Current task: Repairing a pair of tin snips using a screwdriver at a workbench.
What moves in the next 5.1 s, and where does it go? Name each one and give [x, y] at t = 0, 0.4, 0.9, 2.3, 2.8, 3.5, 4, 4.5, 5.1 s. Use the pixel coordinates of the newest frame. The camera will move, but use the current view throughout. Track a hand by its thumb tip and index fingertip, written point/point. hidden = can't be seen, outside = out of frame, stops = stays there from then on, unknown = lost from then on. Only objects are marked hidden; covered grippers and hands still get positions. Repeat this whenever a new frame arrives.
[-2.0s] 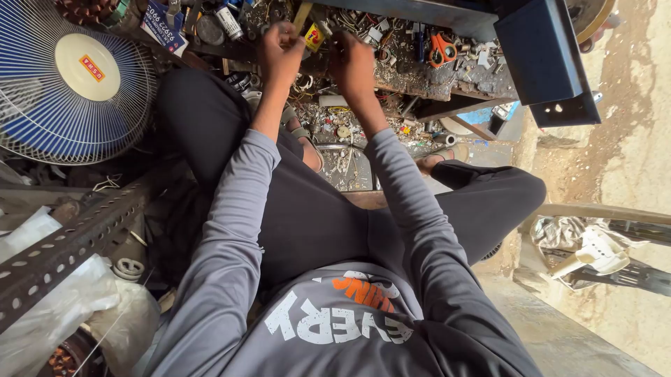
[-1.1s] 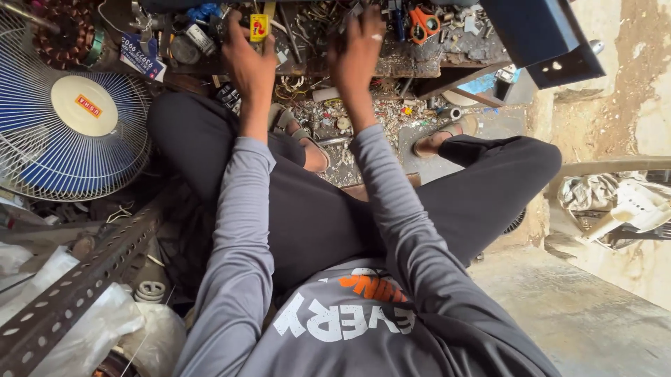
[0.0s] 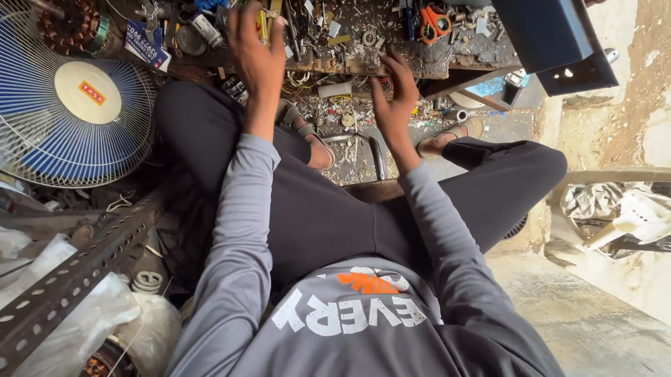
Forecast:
yellow-handled tin snips: hidden hidden hidden hidden hidden outside outside outside [392, 34]
left hand: [280, 18]/[260, 6] [389, 113]/[396, 92] [359, 71]/[350, 80] unknown
right hand: [369, 80]/[379, 59] [414, 138]/[377, 107] [373, 97]/[376, 87] [403, 86]/[401, 87] [419, 106]/[418, 98] [408, 110]/[402, 101] outside outside [370, 122]/[363, 128]

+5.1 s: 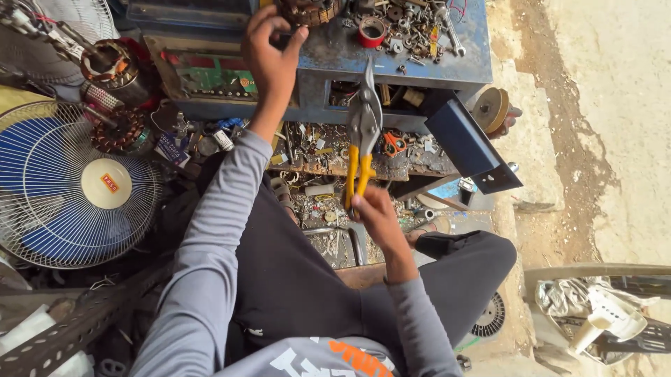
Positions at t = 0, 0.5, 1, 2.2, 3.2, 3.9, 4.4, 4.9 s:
yellow-handled tin snips: [363, 136] [362, 195] [385, 211] [320, 178] [378, 208] [380, 209] [386, 217] [382, 229]
left hand: [308, 26]/[286, 31] [349, 188]/[366, 189] [374, 214]/[370, 207] [312, 173]/[314, 171] [370, 213]/[373, 208] [373, 219]/[369, 212] [378, 224]/[372, 218] [382, 240]/[378, 230]
right hand: [354, 198]/[349, 204] [355, 256]/[357, 246] [386, 215]/[391, 208] [370, 154]/[371, 150] [385, 215]/[386, 208] [388, 214]/[390, 209] [385, 222]/[390, 217] [380, 241]/[390, 229]

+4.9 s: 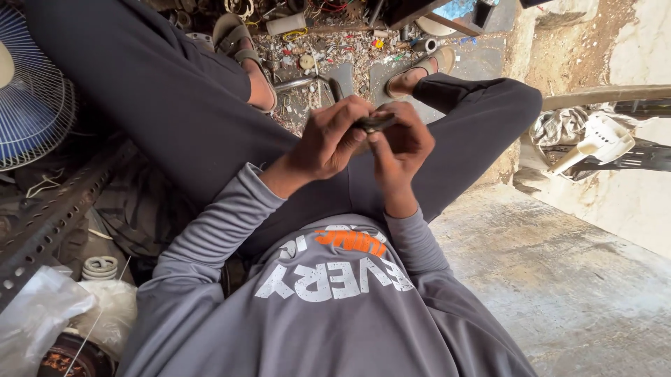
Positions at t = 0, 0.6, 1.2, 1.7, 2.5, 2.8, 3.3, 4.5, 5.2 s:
yellow-handled tin snips: [372, 123] [337, 128] [334, 132] [321, 118] [284, 11] [291, 3] [317, 24] [346, 77] [350, 82]
left hand: [373, 134]/[368, 120] [321, 93]/[340, 102] [314, 115]/[329, 101] [300, 104]/[317, 92] outside outside outside [325, 43]/[348, 37] [336, 51]/[355, 19]
right hand: [371, 133]/[384, 116] [362, 132]/[370, 116] [340, 162]/[361, 120] [358, 134]/[364, 99] outside outside outside [353, 62]/[360, 41] [370, 56]/[373, 45]

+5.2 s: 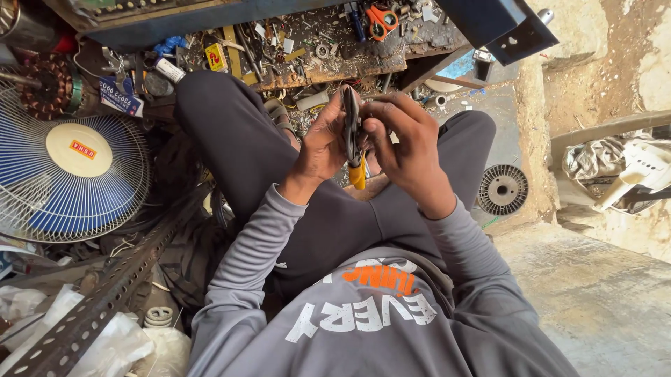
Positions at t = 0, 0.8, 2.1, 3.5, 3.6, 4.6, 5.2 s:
yellow-handled tin snips: [353, 138] [357, 147] [342, 132] [343, 128] [343, 129] [336, 131] [333, 131]
left hand: [338, 116]/[352, 89] [338, 113]/[355, 114] [320, 98]/[335, 97] [323, 107]/[333, 75] [323, 106]/[333, 75] [313, 98]/[328, 97] [309, 94]/[326, 97]

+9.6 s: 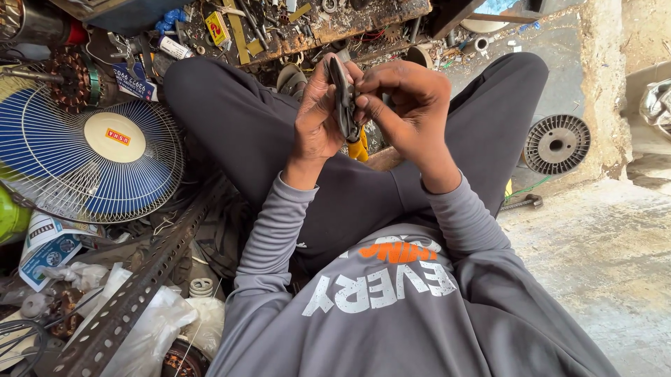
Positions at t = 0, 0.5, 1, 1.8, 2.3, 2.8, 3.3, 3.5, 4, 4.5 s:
yellow-handled tin snips: [347, 110] [347, 108] [347, 105] [349, 99] [354, 107] [350, 103] [338, 110] [343, 108] [358, 100] [356, 108]
left hand: [327, 85]/[345, 75] [329, 87]/[344, 75] [329, 84]/[344, 68] [339, 85]/[348, 77] [338, 86]/[348, 82] [336, 82]/[350, 79] [309, 80]/[330, 78] [310, 76]/[330, 76] [313, 72]/[338, 55] [334, 74]/[352, 78]
right hand: [357, 99]/[362, 92] [356, 102]/[359, 89] [353, 105]/[361, 81] [359, 89]/[366, 82] [360, 87]/[368, 88] [358, 92]/[362, 85] [355, 156]/[378, 121] [360, 152]/[377, 125] [385, 140]/[373, 128] [393, 135]/[365, 134]

